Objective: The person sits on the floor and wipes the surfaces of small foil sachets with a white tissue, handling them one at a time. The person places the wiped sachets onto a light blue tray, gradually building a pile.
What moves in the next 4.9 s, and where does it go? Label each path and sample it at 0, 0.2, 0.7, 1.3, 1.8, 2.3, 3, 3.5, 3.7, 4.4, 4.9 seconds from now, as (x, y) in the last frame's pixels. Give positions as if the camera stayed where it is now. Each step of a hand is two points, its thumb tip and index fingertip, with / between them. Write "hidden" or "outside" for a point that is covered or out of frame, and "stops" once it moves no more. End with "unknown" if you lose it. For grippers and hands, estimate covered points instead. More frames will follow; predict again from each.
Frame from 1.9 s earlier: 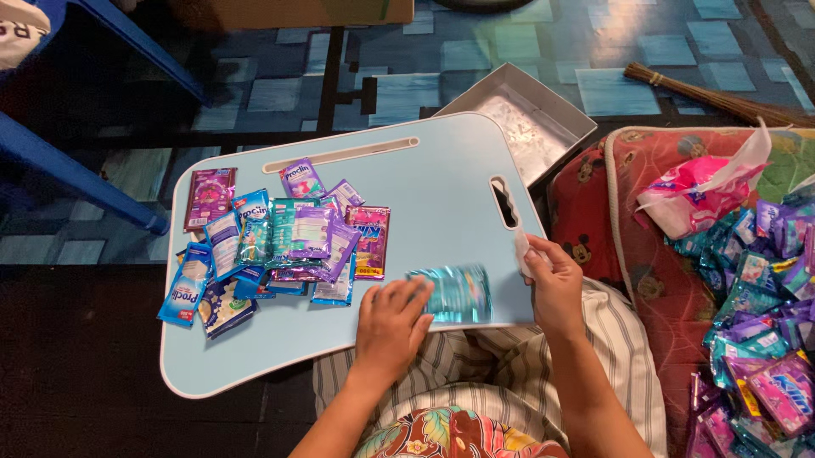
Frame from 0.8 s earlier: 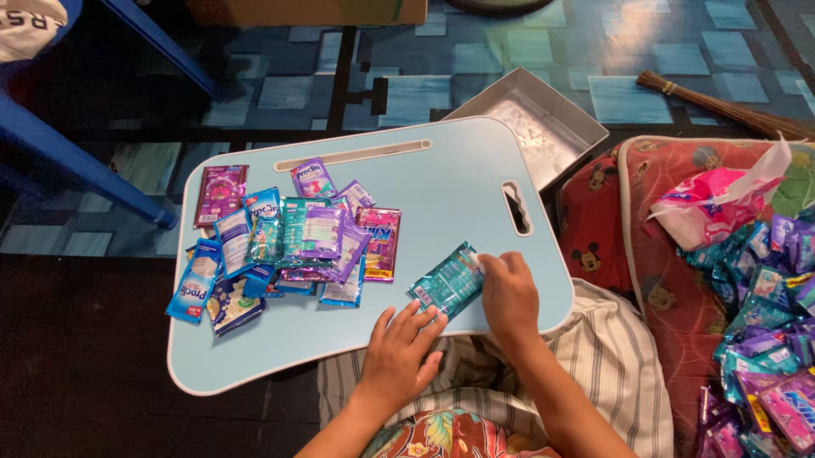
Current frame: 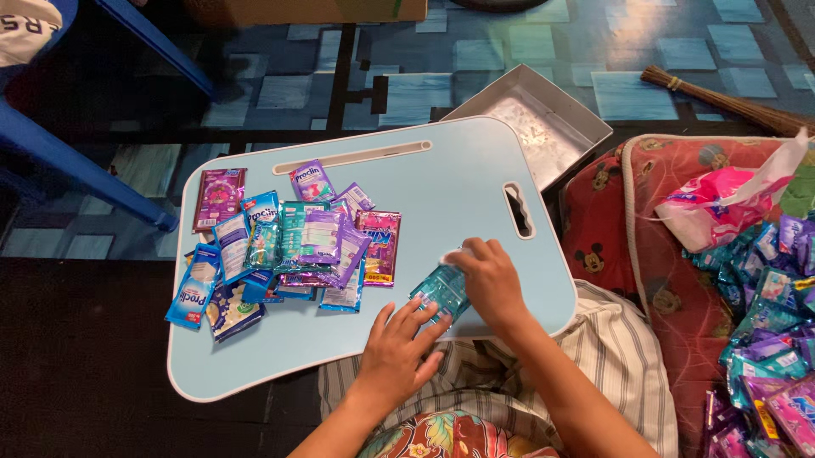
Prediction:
white tissue: (451, 257) (460, 253) (542, 257) (697, 283) (693, 269) (467, 324) (489, 264) (507, 231) (500, 278) (561, 240) (470, 271)
teal foil sachet: (446, 289) (448, 287) (442, 305) (282, 230) (315, 186) stops
teal foil sachet: hidden hidden hidden hidden (751, 256) (508, 263) (505, 259) (506, 268) (507, 263) (519, 299) (459, 271)
left hand: (440, 356)/(446, 318) (440, 356)/(447, 318) (413, 335)/(421, 322) (308, 247)/(274, 221) (322, 261)/(297, 232) (398, 283)/(392, 250) (494, 350)/(498, 305) (497, 347)/(501, 302) (497, 343)/(502, 297) (483, 320)/(473, 316) (440, 299)/(427, 283)
right hand: (465, 267)/(448, 258) (474, 262)/(458, 252) (549, 266)/(543, 251) (699, 283)/(768, 295) (696, 281)/(731, 257) (472, 330)/(491, 271) (496, 275)/(484, 259) (522, 236)/(511, 222) (519, 282)/(505, 271) (564, 241)/(561, 229) (484, 283)/(479, 269)

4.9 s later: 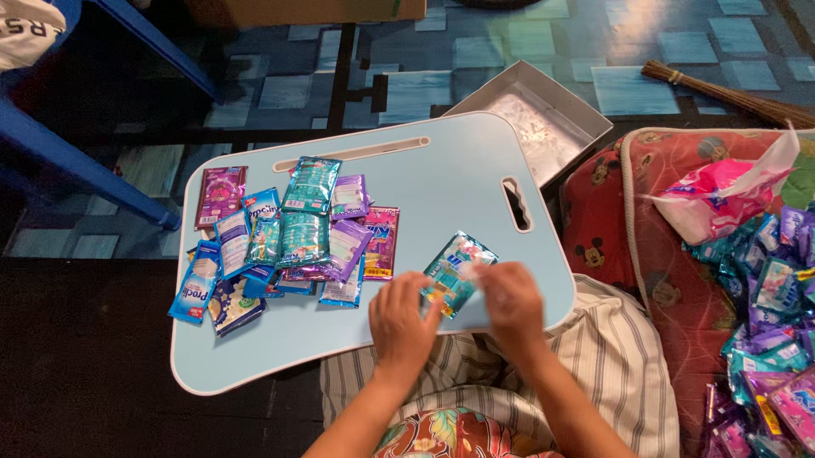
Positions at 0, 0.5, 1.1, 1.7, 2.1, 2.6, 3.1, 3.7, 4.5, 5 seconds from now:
white tissue: (470, 271) (455, 251) (434, 283) (472, 230) (477, 231) (480, 233) (639, 352) outside (805, 379) (662, 328)
teal foil sachet: (456, 272) (454, 269) (455, 270) (463, 306) (330, 247) (217, 202) (227, 207) stops
magenta foil sachet: (795, 407) (795, 407) (795, 407) (795, 407) (795, 407) (795, 407) (795, 407) (803, 387) (510, 168) (489, 166)
magenta foil sachet: hidden hidden hidden hidden hidden hidden hidden hidden (513, 176) (496, 175)
left hand: (440, 300)/(426, 284) (446, 333)/(440, 303) (452, 339)/(440, 310) (442, 349)/(444, 330) (296, 246)/(289, 257) (250, 215)/(257, 213) (469, 222)/(470, 193) (744, 383)/outside (488, 192)/(517, 166) (502, 209)/(488, 195)
right hand: (484, 283)/(479, 269) (469, 264)/(459, 247) (449, 284)/(438, 273) (484, 227)/(477, 221) (488, 232)/(480, 225) (492, 235)/(485, 229) (641, 350)/(636, 332) outside outside (672, 338)/(672, 317)

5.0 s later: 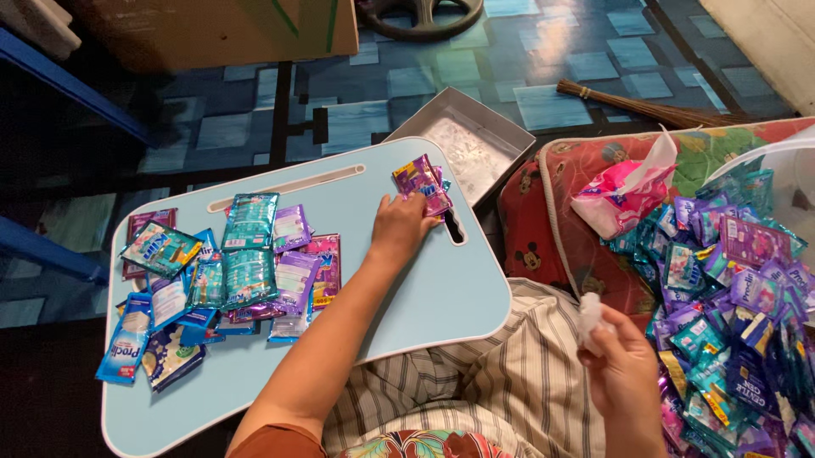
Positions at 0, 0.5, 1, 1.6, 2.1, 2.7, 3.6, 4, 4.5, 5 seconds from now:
white tissue: (590, 319) (560, 321) (432, 311) (456, 263) (444, 269) (445, 308) (505, 276) (426, 292) (420, 267) (403, 276)
magenta foil sachet: (420, 184) (454, 235) (453, 282) (443, 294) (437, 296) (448, 283) (427, 284) (409, 282) stops
teal foil sachet: (441, 182) (402, 211) stops
left hand: (436, 223)/(422, 211) (427, 242)/(432, 239) (431, 368)/(441, 336) (433, 372)/(438, 332) (433, 373)/(440, 330) (434, 365)/(440, 329) (406, 304)/(398, 299) (408, 344)/(404, 318) (413, 366)/(410, 326) (414, 366)/(409, 329)
right hand: (599, 327)/(597, 308) (567, 325)/(564, 307) (446, 322)/(436, 305) (468, 264)/(457, 256) (452, 276)/(438, 265) (450, 319)/(440, 302) (510, 281)/(505, 269) (438, 301)/(427, 288) (430, 268)/(423, 262) (420, 280)/(408, 271)

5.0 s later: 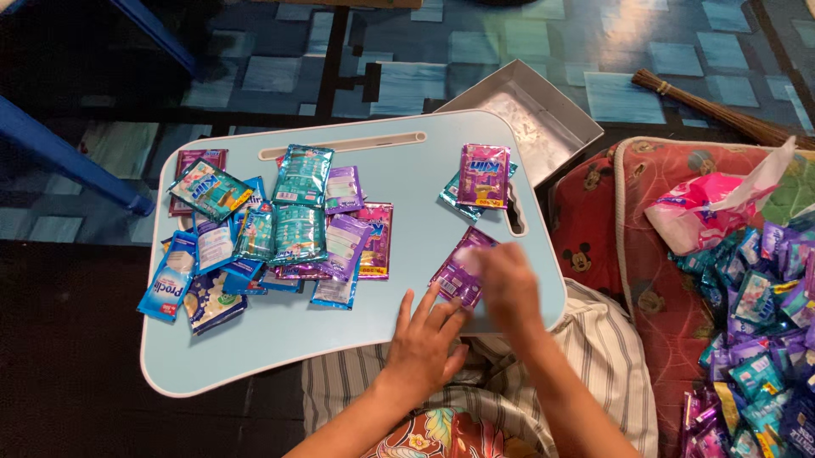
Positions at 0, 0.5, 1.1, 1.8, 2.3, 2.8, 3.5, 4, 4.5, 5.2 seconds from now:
white tissue: (466, 258) (455, 245) (482, 238) (498, 236) (487, 305) (509, 311) (512, 271) (472, 300) (494, 259) (556, 274)
magenta foil sachet: (465, 268) (460, 275) (453, 289) (358, 262) (286, 211) stops
magenta foil sachet: (484, 176) (484, 176) (484, 176) (490, 197) (469, 251) (475, 268) (494, 288) (497, 285) (487, 295) (488, 286)
teal foil sachet: (466, 192) (466, 192) (466, 192) (469, 211) (447, 252) (464, 249) stops
left hand: (463, 351)/(464, 313) (461, 354)/(463, 316) (446, 351)/(443, 320) (321, 269)/(333, 263) (341, 259)/(329, 235) (459, 349)/(470, 305) (469, 365)/(485, 323) (465, 364)/(481, 328) (469, 352)/(481, 328) (466, 299)/(458, 279)
right hand: (484, 265)/(473, 254) (464, 249)/(456, 242) (491, 236)/(483, 225) (504, 234)/(498, 221) (491, 305)/(484, 285) (514, 322)/(513, 301) (518, 281)/(510, 267) (482, 311)/(473, 293) (506, 261)/(496, 254) (564, 282)/(560, 269)

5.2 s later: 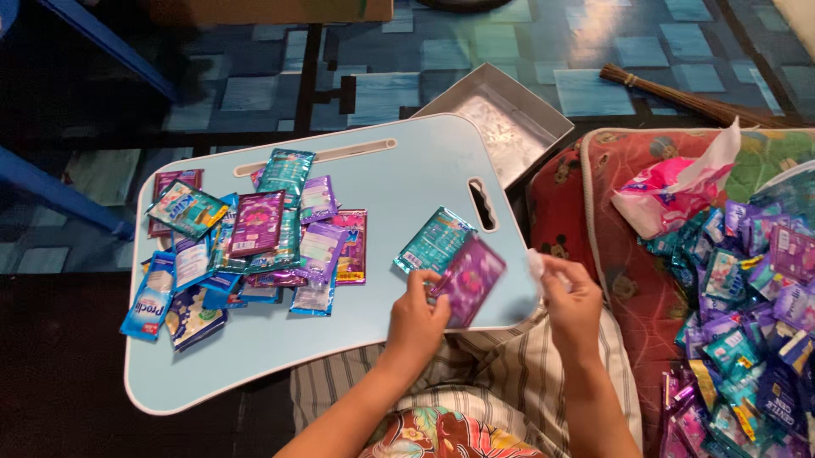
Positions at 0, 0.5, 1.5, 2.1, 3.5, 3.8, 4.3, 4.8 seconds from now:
white tissue: (536, 265) (461, 302) (460, 290) (491, 237) (517, 257) (517, 259) (520, 259) (444, 292)
magenta foil sachet: (467, 280) (486, 298) (483, 277) (476, 281) (387, 273) (242, 217) stops
teal foil sachet: (434, 246) (434, 246) (434, 246) (434, 246) (434, 246) (434, 246) (443, 247) (460, 270)
left hand: (447, 294)/(438, 275) (451, 329)/(449, 305) (457, 357)/(458, 326) (460, 358)/(469, 316) (355, 274)/(356, 267) (260, 240)/(257, 229) (435, 322)/(431, 281) (444, 362)/(444, 320)
right hand: (543, 271)/(539, 259) (465, 317)/(464, 298) (472, 300)/(464, 284) (506, 242)/(497, 234) (527, 263)/(523, 252) (527, 263)/(523, 254) (529, 266)/(526, 253) (462, 298)/(450, 282)

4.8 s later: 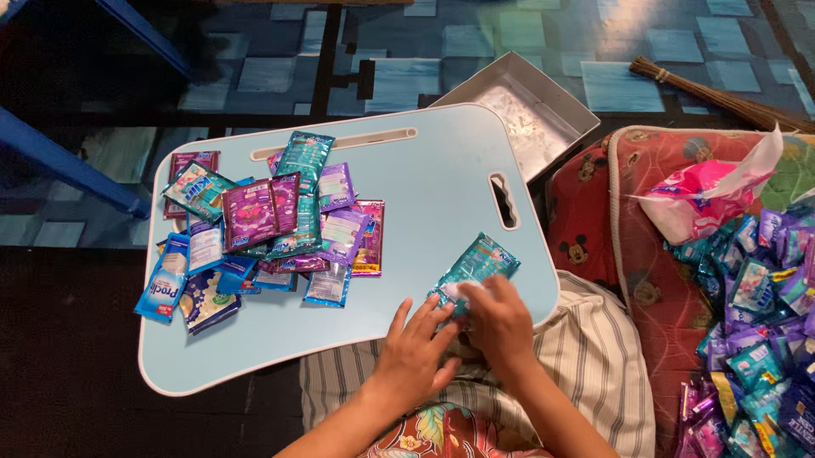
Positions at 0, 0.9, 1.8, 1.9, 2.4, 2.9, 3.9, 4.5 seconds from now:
white tissue: (457, 295) (450, 294) (495, 234) (522, 239) (512, 268) (463, 269) (448, 259) (492, 224)
teal foil sachet: (475, 274) (476, 273) (470, 285) (473, 293) (470, 276) (466, 271) stops
left hand: (454, 365)/(456, 324) (457, 363)/(460, 324) (457, 339)/(454, 323) (457, 338)/(449, 333) (440, 314)/(428, 284) (465, 358)/(468, 318) (466, 358)/(466, 319) (467, 355)/(468, 309)
right hand: (475, 301)/(463, 285) (466, 303)/(456, 287) (500, 235)/(496, 227) (530, 240)/(525, 230) (519, 274)/(514, 263) (477, 270)/(467, 262) (464, 259)/(452, 252) (499, 229)/(494, 219)

